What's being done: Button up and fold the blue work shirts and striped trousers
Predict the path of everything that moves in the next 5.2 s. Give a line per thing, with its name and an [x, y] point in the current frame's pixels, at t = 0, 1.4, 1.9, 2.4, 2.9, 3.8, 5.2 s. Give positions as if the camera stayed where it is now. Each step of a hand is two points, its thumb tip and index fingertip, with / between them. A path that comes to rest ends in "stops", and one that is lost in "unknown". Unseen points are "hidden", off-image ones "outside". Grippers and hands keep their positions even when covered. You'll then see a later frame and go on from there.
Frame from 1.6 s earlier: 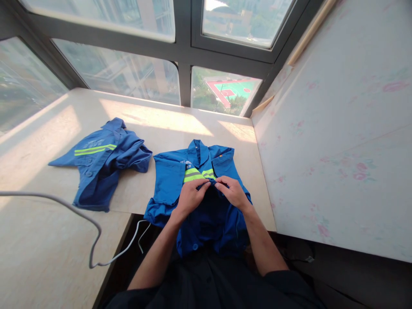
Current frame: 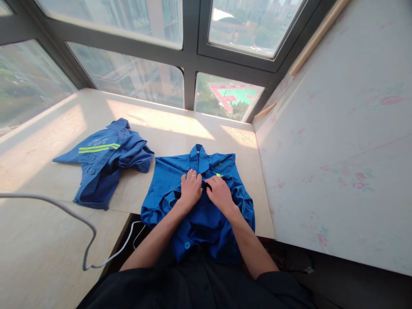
left hand: [200, 187]/[201, 179] [205, 185]/[201, 191] [204, 182]/[202, 186] [208, 185]/[207, 182] [203, 186]/[207, 185] [183, 205]/[168, 185] unknown
right hand: [210, 186]/[204, 182] [208, 182]/[203, 180] [210, 182]/[207, 184] [212, 182]/[209, 185] [218, 175]/[214, 177] [236, 191]/[242, 181] [115, 110]/[124, 105]

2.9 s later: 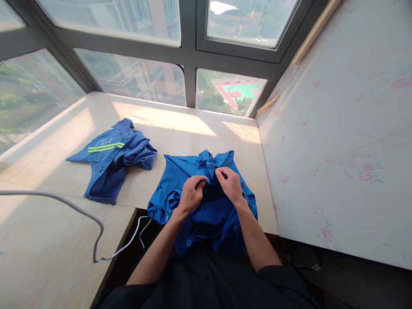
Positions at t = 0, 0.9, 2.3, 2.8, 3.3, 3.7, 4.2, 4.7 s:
bright blue work shirt with yellow stripes: [203, 199] [206, 197] hidden [113, 165] [108, 166] [107, 163] stops
left hand: [203, 181]/[207, 181] [184, 200]/[170, 182] unknown
right hand: [218, 170]/[214, 173] [237, 186]/[244, 177] [114, 109]/[123, 104] [160, 163]/[163, 159] [188, 177]/[189, 175] [221, 173]/[220, 174] [243, 185]/[240, 184] [241, 185]/[238, 184]

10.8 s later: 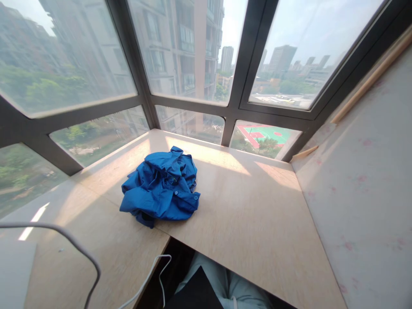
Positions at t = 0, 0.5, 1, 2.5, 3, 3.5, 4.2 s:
bright blue work shirt with yellow stripes: [161, 186] [161, 186] [161, 186] [161, 212] [228, 199] [253, 218] [254, 224]

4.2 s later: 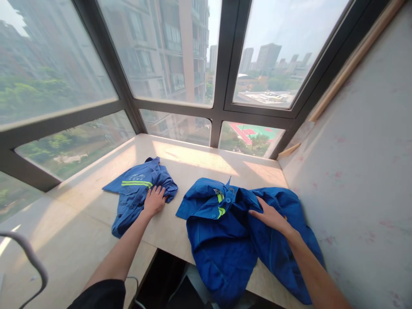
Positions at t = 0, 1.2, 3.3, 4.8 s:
bright blue work shirt with yellow stripes: [241, 227] [243, 234] [211, 204] [224, 212]
faded blue work shirt with yellow stripes: [140, 194] [127, 195] stops
left hand: [165, 197]/[164, 189] [225, 229]/[222, 242] [187, 207]/[178, 197] [181, 179]/[179, 184]
right hand: [250, 210]/[253, 195] [254, 272]/[240, 244] [249, 236]/[244, 213] [254, 187]/[259, 183]

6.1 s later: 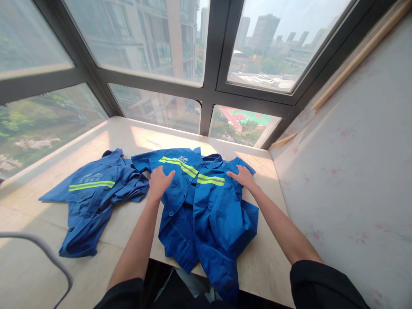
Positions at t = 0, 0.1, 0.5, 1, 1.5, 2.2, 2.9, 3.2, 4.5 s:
bright blue work shirt with yellow stripes: [205, 202] [205, 202] [205, 201] [206, 200] [208, 203] [208, 204] [205, 205] [200, 210] [198, 209]
left hand: [172, 172]/[161, 167] [179, 179]/[167, 174] [176, 210]/[159, 200] [178, 230]/[172, 229] [209, 214]/[204, 202] [181, 232]/[181, 230] [137, 210]/[143, 207] [129, 232]/[137, 228] unknown
right hand: [232, 173]/[235, 170] [228, 175]/[231, 172] [259, 169]/[261, 167] [257, 209]/[262, 202] [234, 236]/[229, 226] [251, 223]/[245, 207] [254, 223]/[250, 222] [265, 238]/[262, 238] [210, 171]/[207, 167]

